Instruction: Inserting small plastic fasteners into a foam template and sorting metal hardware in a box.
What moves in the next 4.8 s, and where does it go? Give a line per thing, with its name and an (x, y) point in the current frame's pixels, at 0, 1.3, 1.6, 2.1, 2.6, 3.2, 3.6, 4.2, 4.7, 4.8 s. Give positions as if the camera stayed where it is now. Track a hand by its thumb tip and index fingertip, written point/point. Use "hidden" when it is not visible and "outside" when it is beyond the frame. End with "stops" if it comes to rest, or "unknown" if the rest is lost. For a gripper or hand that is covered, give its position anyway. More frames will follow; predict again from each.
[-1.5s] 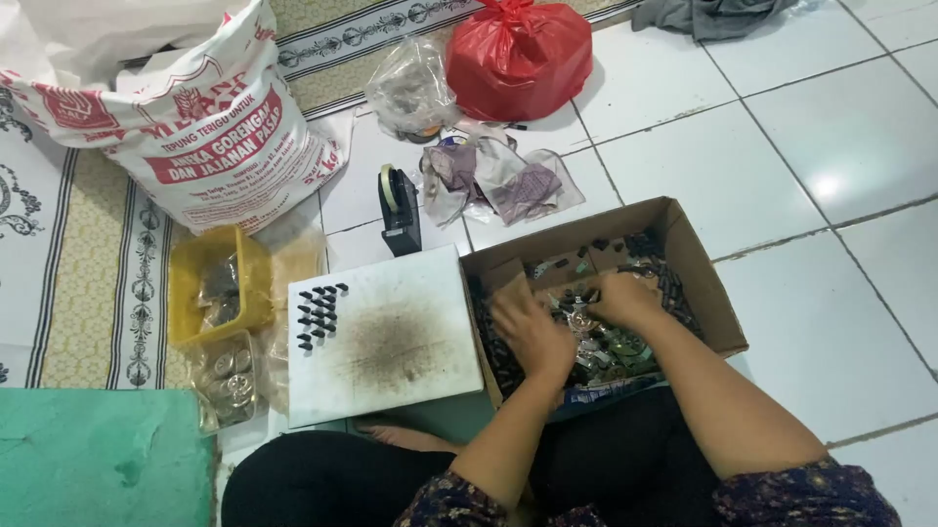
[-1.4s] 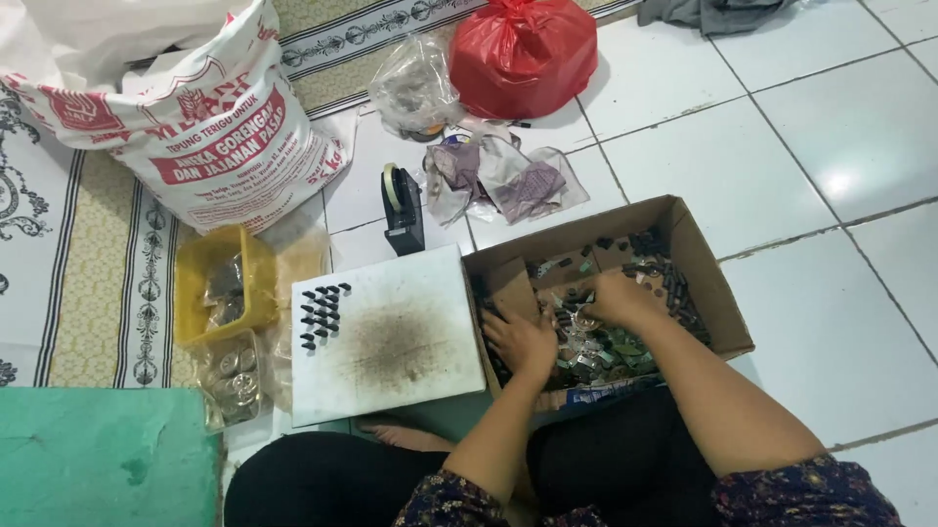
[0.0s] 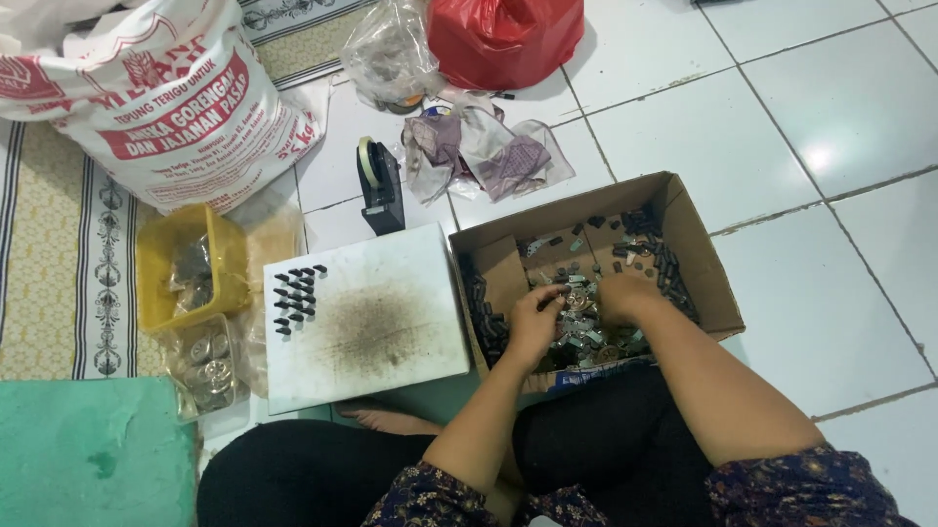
small black plastic fastener: hidden (578, 281) (576, 282) (569, 273) (575, 289) (528, 305) (522, 311) (522, 307) (424, 298) (397, 294)
left hand: (562, 302)/(567, 291) (574, 283)/(573, 286) (569, 279)/(568, 281) (559, 273)/(557, 274) (568, 291)/(561, 282) (521, 310)/(522, 299) (518, 316)/(517, 304) (515, 306)/(517, 294) (424, 298)/(431, 290) (395, 295)/(407, 287)
right hand: (610, 318)/(604, 311) (586, 291)/(580, 276) (585, 284)/(576, 270) (592, 267)/(593, 256) (602, 257)/(604, 249) (545, 307)/(547, 293) (541, 307)/(538, 298) (534, 309)/(530, 283) (434, 299)/(433, 281) (405, 298)/(406, 281)

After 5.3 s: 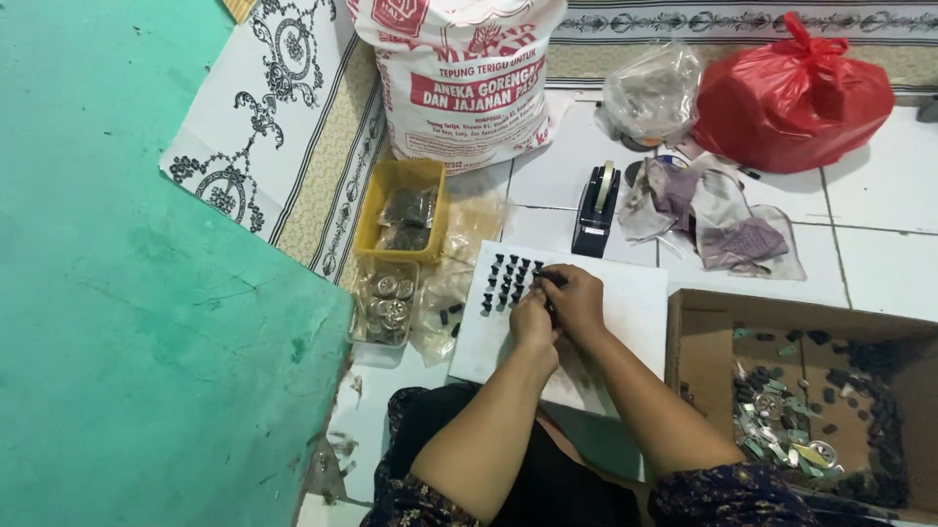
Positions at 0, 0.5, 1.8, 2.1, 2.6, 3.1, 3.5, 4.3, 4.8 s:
small black plastic fastener: hidden hidden hidden hidden hidden (742, 332) (751, 328) (760, 325) (756, 337)
left hand: (539, 291)/(541, 287) (537, 288)/(534, 277) (721, 357)/(723, 344) (704, 364)/(708, 355) (709, 360)/(710, 354) (738, 330)/(729, 332) (746, 325)/(728, 325) (754, 322)/(742, 328) (728, 356)/(728, 349)
right hand: (544, 284)/(543, 274) (542, 280)/(543, 270) (761, 365)/(754, 353) (768, 360)/(759, 346) (741, 355)/(740, 345) (750, 341)/(752, 330) (766, 339)/(770, 324) (777, 336)/(779, 325) (768, 346)/(770, 337)

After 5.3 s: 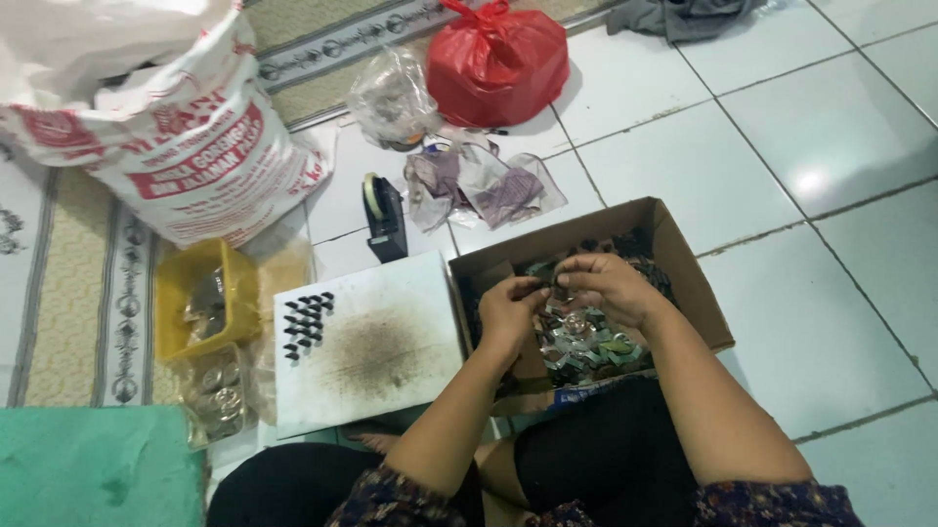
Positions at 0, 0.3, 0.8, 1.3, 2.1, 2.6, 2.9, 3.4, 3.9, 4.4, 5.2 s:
small black plastic fastener: (545, 287) (514, 318) (500, 331) (507, 319) (539, 326) (531, 321) (522, 306) (499, 314) (480, 345) (485, 350) (405, 308)
left hand: (545, 294)/(538, 286) (521, 326)/(511, 309) (510, 340)/(501, 308) (514, 324)/(512, 316) (547, 334)/(534, 327) (542, 325)/(533, 317) (529, 313)/(525, 303) (504, 318)/(501, 306) (486, 341)/(485, 333) (491, 351)/(490, 340) (414, 308)/(419, 301)
right hand: (561, 280)/(554, 276) (551, 301)/(541, 296) (524, 321)/(518, 317) (517, 314)/(513, 311) (583, 308)/(583, 292) (579, 315)/(581, 318) (539, 306)/(541, 291) (526, 309)/(520, 300) (508, 340)/(497, 331) (507, 354)/(498, 335) (430, 316)/(428, 297)

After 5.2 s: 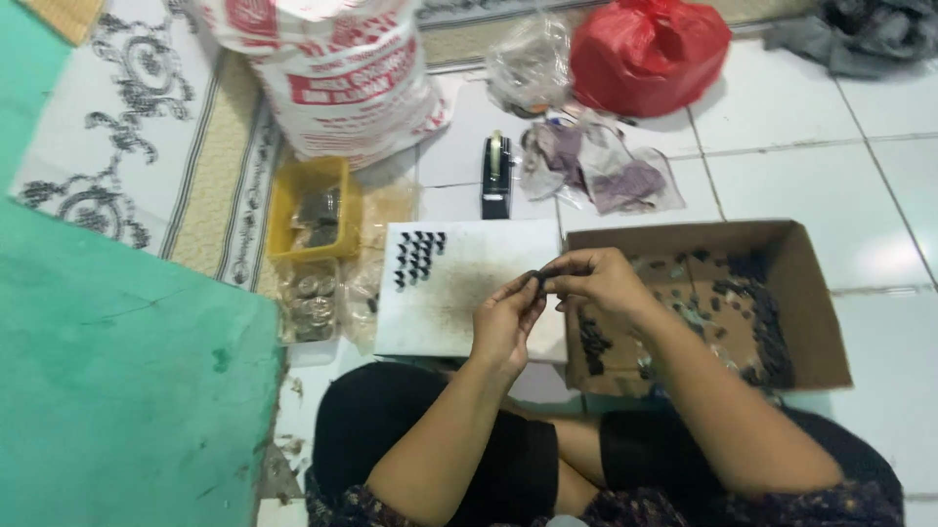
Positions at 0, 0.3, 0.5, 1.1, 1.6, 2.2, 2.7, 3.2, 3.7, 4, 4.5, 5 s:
small black plastic fastener: (539, 278) (478, 275) (461, 270) (448, 258) stops
small black plastic fastener: hidden hidden hidden hidden hidden hidden hidden hidden hidden (652, 288) (664, 290) (621, 296)
left hand: (533, 281)/(533, 277) (470, 280)/(473, 276) (462, 295)/(464, 285) (475, 291)/(464, 270) (476, 292)/(458, 269) (525, 293)/(510, 270) (664, 315)/(668, 300) (634, 309)/(638, 307) (639, 309)/(641, 309) (644, 289)/(643, 288) (659, 295)/(652, 290) (614, 303)/(609, 291)
right hand: (550, 293)/(548, 275) (488, 284)/(489, 270) (472, 276)/(472, 266) (465, 266)/(464, 258) (468, 265)/(467, 261) (557, 276)/(556, 267) (702, 310)/(703, 301) (680, 317)/(677, 309) (656, 317)/(659, 313) (661, 303)/(659, 294) (669, 299)/(668, 294) (660, 278)/(658, 273)

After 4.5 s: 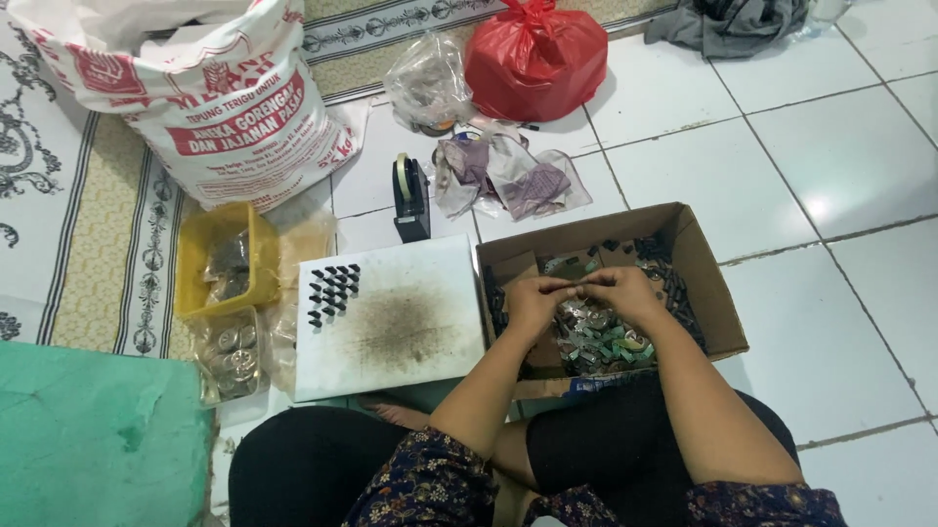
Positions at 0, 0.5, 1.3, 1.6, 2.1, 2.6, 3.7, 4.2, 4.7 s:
small black plastic fastener: (573, 285) (518, 306) (457, 330) (457, 327) (454, 327) (441, 325) (359, 293) stops
left hand: (571, 291)/(566, 285) (518, 311)/(515, 299) (467, 329)/(465, 319) (466, 329)/(463, 318) (465, 332)/(462, 322) (453, 329)/(450, 321) (389, 314)/(373, 293) (441, 302)/(438, 286) (572, 301)/(581, 288)
right hand: (583, 292)/(583, 287) (560, 277)/(560, 271) (473, 326)/(469, 324) (471, 322)/(474, 319) (467, 324)/(472, 320) (454, 323)/(459, 321) (384, 290)/(382, 280) (445, 284)/(439, 271) (612, 281)/(612, 271)

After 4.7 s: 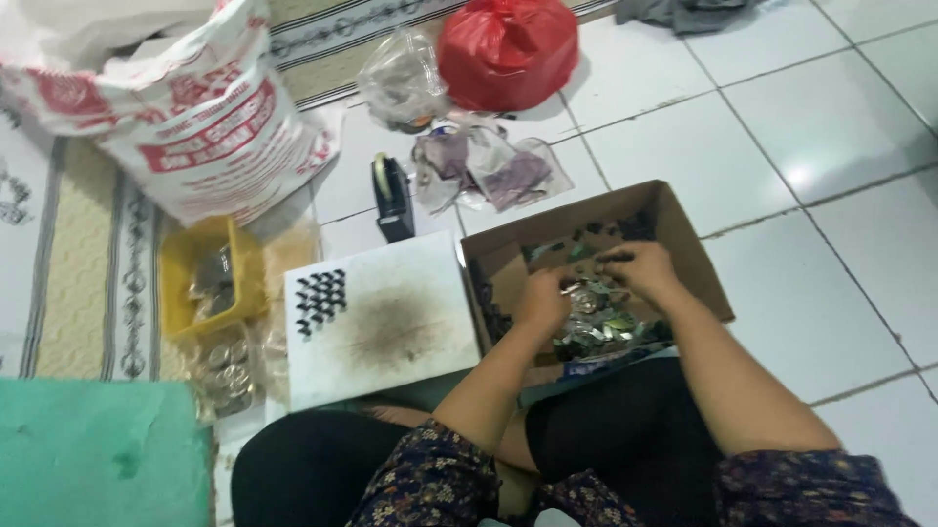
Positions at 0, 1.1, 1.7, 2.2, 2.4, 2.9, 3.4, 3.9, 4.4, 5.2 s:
small black plastic fastener: hidden (566, 285) (569, 285) (558, 295) (552, 296) (506, 291) (462, 294) (454, 291) (457, 301) (418, 294)
left hand: (564, 295)/(572, 281) (568, 295)/(566, 286) (578, 296)/(570, 279) (562, 304)/(556, 289) (563, 306)/(554, 293) (511, 304)/(500, 286) (462, 312)/(455, 295) (455, 305)/(449, 292) (456, 312)/(449, 298) (415, 305)/(412, 295)
right hand: (602, 271)/(601, 262) (584, 298)/(580, 281) (575, 291)/(588, 294) (615, 319)/(616, 318) (614, 325)/(615, 319) (563, 293)/(569, 280) (473, 293)/(472, 276) (465, 294)/(456, 279) (464, 308)/(459, 293) (429, 306)/(427, 287)

